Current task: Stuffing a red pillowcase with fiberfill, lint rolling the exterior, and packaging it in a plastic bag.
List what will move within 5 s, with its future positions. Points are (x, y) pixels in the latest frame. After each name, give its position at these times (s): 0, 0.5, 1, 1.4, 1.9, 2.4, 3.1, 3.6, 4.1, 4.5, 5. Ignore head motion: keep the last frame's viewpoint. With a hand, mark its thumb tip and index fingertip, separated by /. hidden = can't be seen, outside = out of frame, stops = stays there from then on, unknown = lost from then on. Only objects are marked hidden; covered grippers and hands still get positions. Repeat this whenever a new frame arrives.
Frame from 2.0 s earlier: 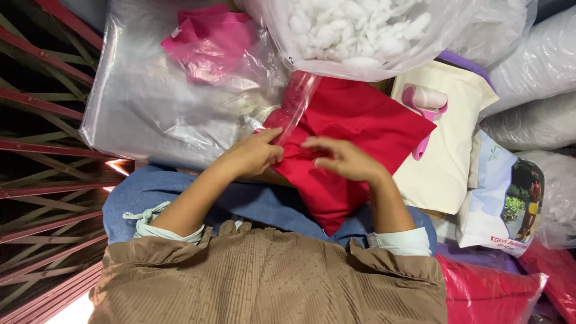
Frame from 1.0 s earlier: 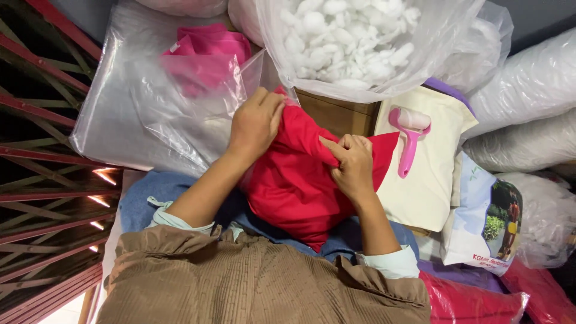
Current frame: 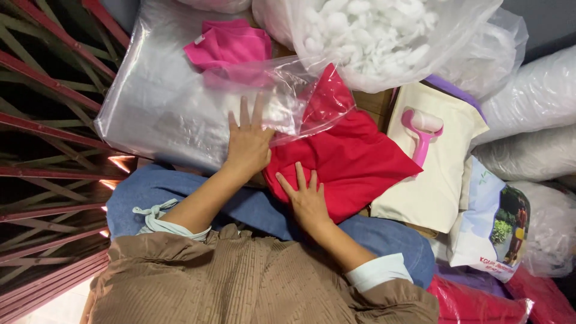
red stuffed pillow: (340, 155) (341, 144) (336, 145) (320, 143) (311, 138) (311, 138) (312, 159) (302, 157) (311, 150) (319, 139) (319, 131)
clear plastic bag: (275, 101) (272, 107) (267, 111) (266, 104) (246, 70) (243, 63) (252, 63) (249, 72) (255, 70) (262, 76) (266, 79)
left hand: (263, 147)/(271, 119) (288, 149)/(283, 147) (290, 171)/(271, 166) (250, 108)/(239, 85) (180, 62)/(155, 15) (265, 100)/(262, 58) (314, 147)/(322, 126) (319, 129)/(317, 126) (285, 144)/(283, 136) (271, 152)/(266, 138) (300, 161)/(297, 158)
right hand: (296, 196)/(279, 173) (329, 166)/(322, 141) (308, 199)/(303, 180) (305, 147)/(303, 123) (280, 12)/(281, 5) outside (342, 145)/(349, 138) (334, 153)/(332, 135) (341, 140)/(368, 117) (301, 187)/(286, 165) (331, 159)/(333, 140)

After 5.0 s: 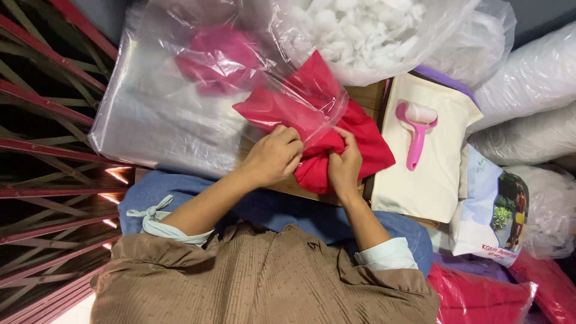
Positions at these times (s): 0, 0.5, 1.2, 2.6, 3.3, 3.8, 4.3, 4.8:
red stuffed pillow: (317, 126) (305, 138) (285, 144) (292, 118) (285, 124) (281, 134) (282, 131) (294, 129)
clear plastic bag: (261, 76) (255, 75) (240, 94) (249, 85) (244, 97) (237, 106) (258, 108) (268, 106)
left hand: (298, 156)/(295, 153) (290, 146)/(283, 143) (315, 128)/(316, 126) (304, 155)/(298, 155) (312, 153)/(307, 137) (308, 118)/(308, 113) (322, 145)/(326, 139) (293, 178)/(282, 171)
right hand: (330, 153)/(331, 134) (344, 141)/(358, 122) (329, 150)/(327, 150) (308, 168)/(309, 145) (346, 132)/(367, 131) (328, 147)/(346, 127) (342, 142)/(350, 133) (315, 179)/(344, 162)

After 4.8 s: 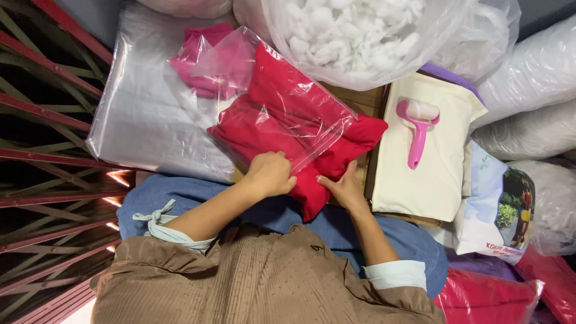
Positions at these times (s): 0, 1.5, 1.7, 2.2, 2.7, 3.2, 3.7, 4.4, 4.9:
red stuffed pillow: (292, 126) (291, 127) (286, 134) (321, 163) (391, 225) (416, 223) (356, 244) (422, 219) (369, 175)
clear plastic bag: (265, 103) (269, 119) (266, 130) (296, 172) (361, 235) (387, 257) (375, 242) (428, 220) (373, 178)
left hand: (292, 176)/(281, 169) (325, 149)/(320, 133) (321, 118)/(325, 99) (373, 133)/(378, 122) (359, 164)/(357, 154) (334, 190)/(328, 145) (306, 201)/(306, 146) (381, 194)/(370, 125) (278, 196)/(273, 164)
right hand: (315, 176)/(344, 158) (351, 124)/(354, 120) (341, 135)/(348, 127) (381, 146)/(385, 139) (477, 295)/(494, 280) (490, 266)/(507, 274) (494, 289)/(509, 290) (493, 255)/(480, 255) (474, 216)/(459, 201)

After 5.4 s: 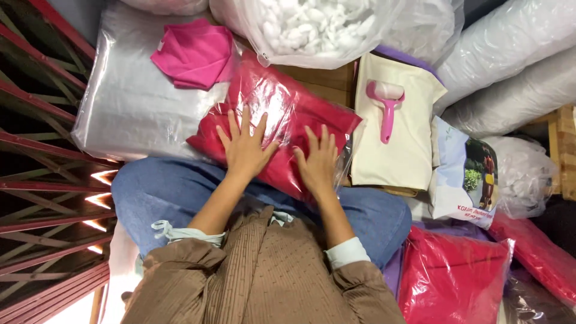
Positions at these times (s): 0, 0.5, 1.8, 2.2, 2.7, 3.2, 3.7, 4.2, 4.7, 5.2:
red stuffed pillow: (275, 126) (269, 126) (316, 108) (303, 106) (281, 112) (290, 117) (296, 135) (272, 128) stops
clear plastic bag: (277, 128) (272, 127) (314, 117) (301, 115) (281, 117) (289, 123) (299, 142) (278, 130) (268, 122) (268, 119)
left hand: (275, 142)/(261, 118) (272, 142)/(262, 119) (293, 68)/(286, 65) (303, 90)/(302, 60) (279, 148)/(272, 128) (277, 183)/(289, 166) (319, 198)/(318, 195) (331, 193)/(329, 192) (319, 173)/(321, 174) (318, 171)/(315, 174)
right hand: (297, 148)/(309, 128) (280, 146)/(290, 125) (367, 113)/(366, 108) (358, 133)/(354, 136) (293, 142)/(300, 121) (309, 180)/(307, 169) (285, 162)/(290, 137) (256, 151)/(249, 132) (261, 104)/(258, 92) (251, 89)/(264, 76)

